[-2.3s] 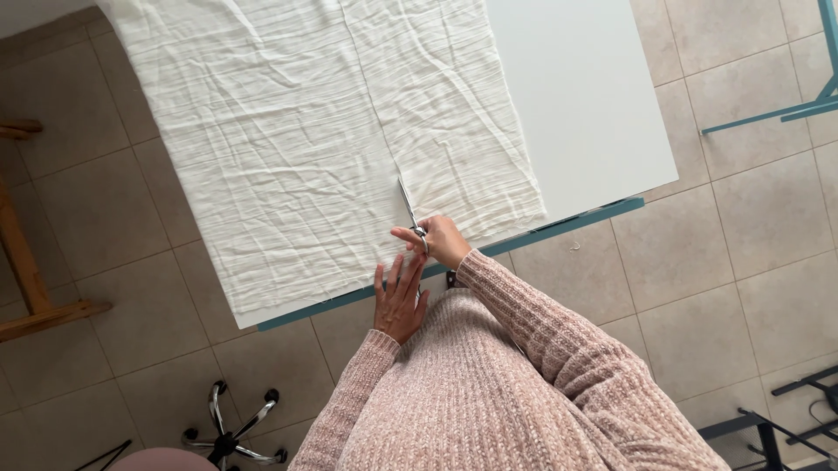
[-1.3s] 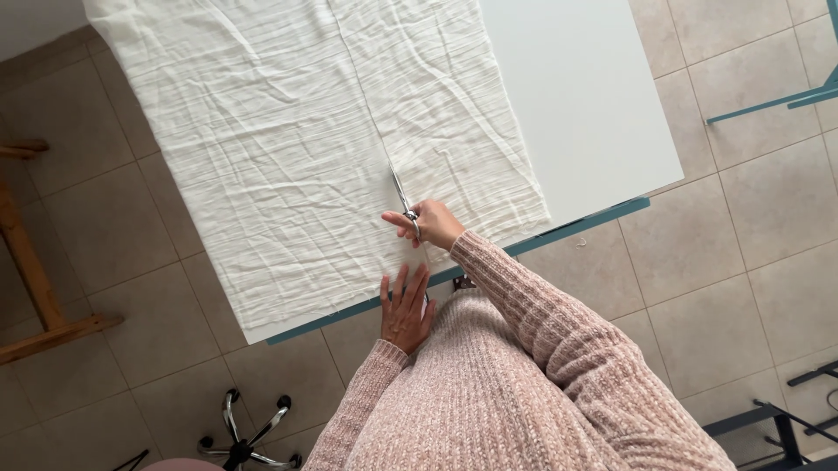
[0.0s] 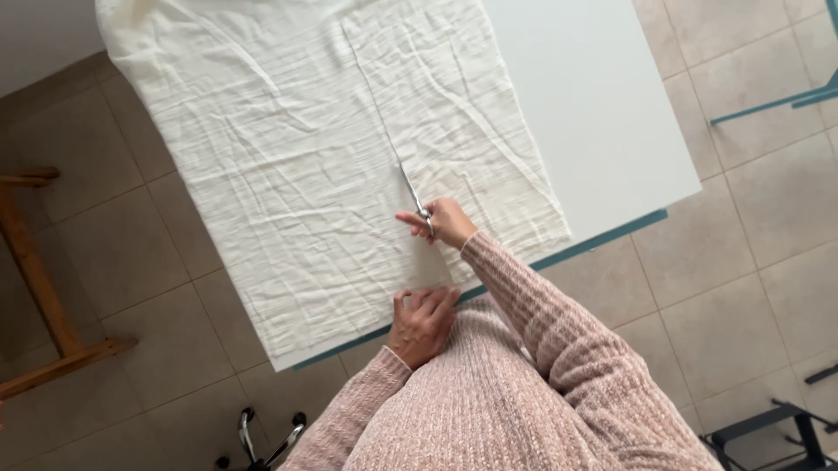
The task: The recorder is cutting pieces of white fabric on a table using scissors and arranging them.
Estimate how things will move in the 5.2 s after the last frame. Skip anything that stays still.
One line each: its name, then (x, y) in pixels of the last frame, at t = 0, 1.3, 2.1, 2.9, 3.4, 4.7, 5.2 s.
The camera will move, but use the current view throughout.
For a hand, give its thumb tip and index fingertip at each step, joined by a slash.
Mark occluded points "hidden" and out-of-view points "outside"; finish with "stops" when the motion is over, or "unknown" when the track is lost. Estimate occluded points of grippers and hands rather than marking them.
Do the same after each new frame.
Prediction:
metal scissors: (419, 204) (426, 191) (424, 175) (416, 153) (407, 141) (392, 112) (389, 99)
left hand: (453, 312)/(458, 286) (430, 271)/(455, 259) (429, 277)/(456, 263) (429, 277)/(455, 263) (429, 279)/(455, 265) (435, 278)/(459, 261) (437, 277)/(460, 262)
right hand: (399, 218)/(415, 232) (407, 205)/(419, 224) (406, 186)/(415, 203) (398, 165)/(409, 183) (387, 150)/(401, 170) (372, 125)/(388, 146) (366, 110)/(383, 132)

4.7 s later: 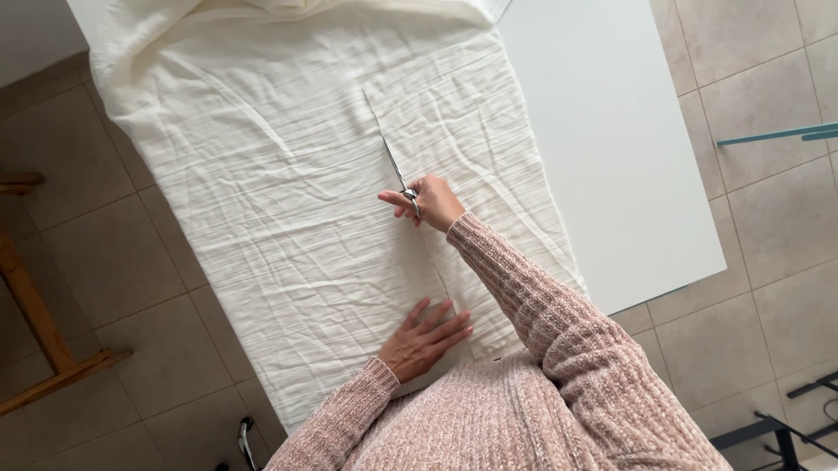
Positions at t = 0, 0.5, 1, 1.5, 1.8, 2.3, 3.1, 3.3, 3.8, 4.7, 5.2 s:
metal scissors: (403, 182) (400, 168) (399, 153) (397, 146) (396, 142) (394, 137) (459, 174) (620, 189) (650, 73) (623, 13) (614, 18)
left hand: (448, 340)/(472, 326) (449, 340)/(473, 328) (446, 339)/(478, 328) (449, 340)/(479, 332) (451, 342)/(481, 333) (455, 347)/(484, 338) (479, 334)/(503, 320) (486, 250)/(495, 216) (527, 110)/(512, 64) (578, 83)/(542, 40) (575, 87)/(540, 42)
right hand: (382, 198)/(399, 214) (376, 183)/(393, 200) (376, 167)/(397, 188) (374, 159)/(395, 181) (372, 154)/(394, 177) (370, 148)/(393, 171) (452, 204)/(457, 202) (608, 218)/(607, 191) (635, 112)/(644, 89) (634, 43)/(634, 32) (624, 40)/(629, 32)

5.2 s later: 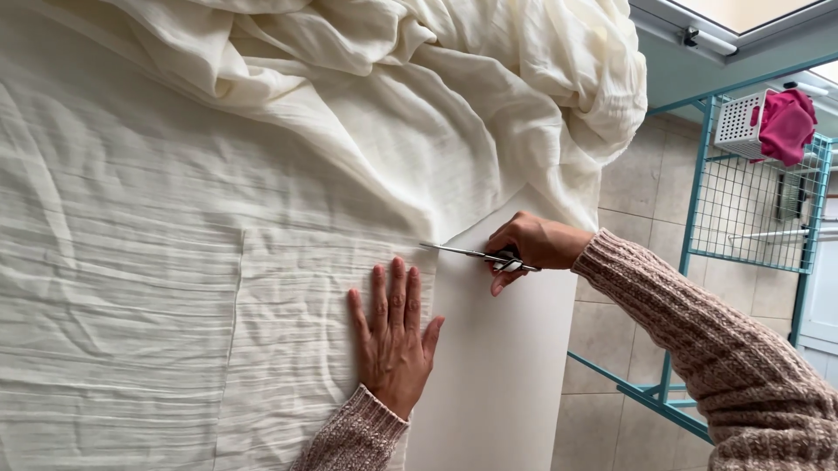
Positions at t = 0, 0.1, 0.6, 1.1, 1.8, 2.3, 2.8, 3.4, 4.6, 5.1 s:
metal scissors: (490, 256) (490, 255) (481, 250) (467, 246) (448, 245) (430, 241) (424, 233) (409, 224) (375, 221) (352, 222)
left hand: (446, 317)/(414, 267) (446, 316)/(415, 268) (450, 315)/(419, 267) (450, 314)/(419, 264) (451, 315)/(422, 267) (453, 317)/(421, 269) (457, 315)/(428, 266) (464, 311)/(428, 267) (467, 310)/(434, 269) (469, 316)/(435, 273)
right hand: (498, 283)/(503, 278) (499, 279)/(508, 278) (490, 278)/(504, 273) (479, 282)/(493, 272) (462, 283)/(470, 268) (446, 281)/(453, 261) (441, 271)/(451, 249) (430, 263)/(431, 241) (393, 262)/(414, 242) (375, 265)/(393, 236)

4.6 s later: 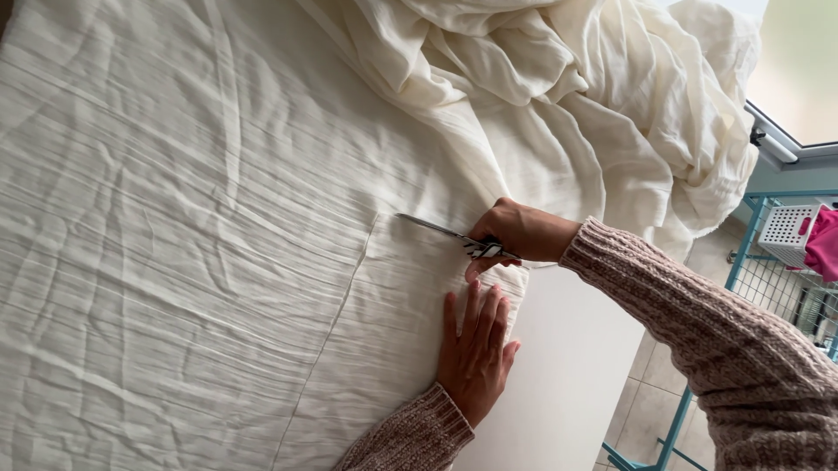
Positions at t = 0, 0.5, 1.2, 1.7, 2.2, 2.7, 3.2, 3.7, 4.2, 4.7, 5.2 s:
metal scissors: (465, 239) (442, 236) (441, 231) (539, 335) outside (262, 372) (243, 344) (247, 316) (228, 335) outside outside
left hand: (519, 344)/(503, 297) (520, 350)/(504, 301) (523, 350)/(509, 302) (512, 323)/(499, 282) (358, 269)/(359, 230) (296, 249)/(320, 214) (286, 255)/(310, 214) (295, 256)/(306, 208) (293, 263)/(304, 214) (301, 268)/(314, 222) (367, 305)/(398, 268)
right hand: (473, 281)/(494, 268) (457, 279)/(477, 257) (456, 270)/(478, 251) (524, 348)/(541, 339) (465, 445)/(451, 454) (303, 308)/(307, 333) (290, 298)/(295, 329) (292, 277)/(297, 304) (283, 285)/(285, 312) (357, 435)/(389, 422) outside

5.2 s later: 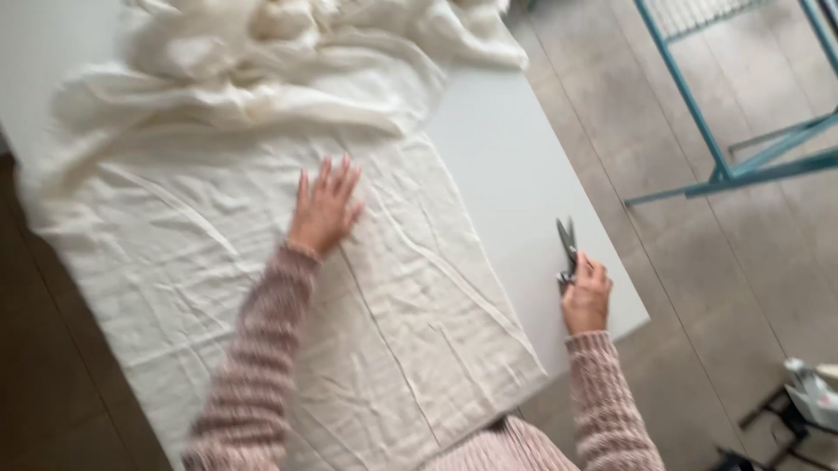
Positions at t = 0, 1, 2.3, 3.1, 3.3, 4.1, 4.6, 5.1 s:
metal scissors: (570, 258) (466, 323) stops
large white fabric: (229, 242) (131, 306) (225, 220) (202, 197) (195, 196) (182, 215) (151, 217) (104, 218)
rectangular white fabric piece: (432, 294) (401, 320) (413, 215) stops
left hand: (362, 207)/(359, 169) (333, 141)/(332, 112) (57, 143)/(74, 125) outside/(47, 141) outside (95, 295)/(80, 264) (184, 430)/(153, 409) (184, 439)/(142, 421)
right hand: (572, 288)/(579, 255) (410, 392)/(403, 364) (262, 112)/(262, 83) (255, 60)/(265, 20) (257, 62)/(267, 21) (286, 225)/(264, 184) (309, 358)/(302, 324) (300, 362)/(297, 325)

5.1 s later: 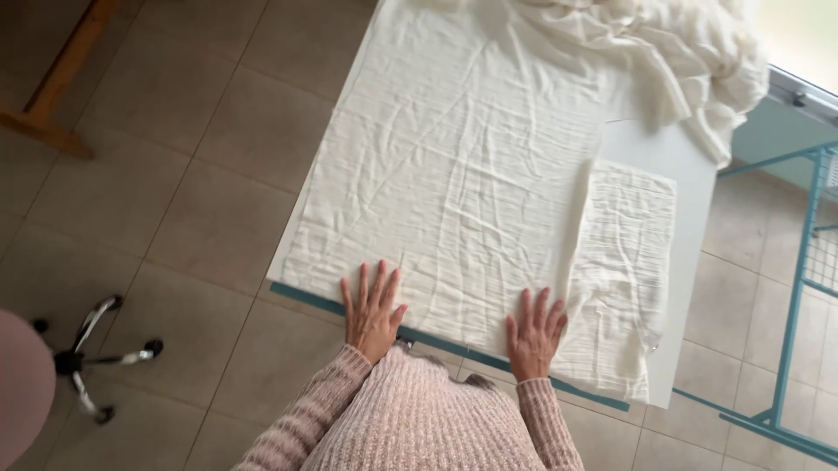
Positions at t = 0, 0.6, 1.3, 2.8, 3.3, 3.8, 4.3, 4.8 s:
large white fabric: (478, 131) (533, 150) (597, 88) outside stops
rectangular white fabric piece: (619, 277) (619, 277) (619, 277) (619, 277) (619, 277) (647, 365) (695, 407) (741, 443)
left hand: (406, 304)/(398, 271) (447, 113)/(453, 105) outside (467, 204)/(478, 160) (456, 301)/(472, 262) (580, 435)/(601, 403) (641, 381)/(650, 348) outside
right hand: (507, 316)/(526, 290) (654, 148)/(670, 123) (670, 57)/(686, 33) (576, 231)/(604, 203) (663, 378)/(680, 369) (637, 444)/(642, 447) outside outside

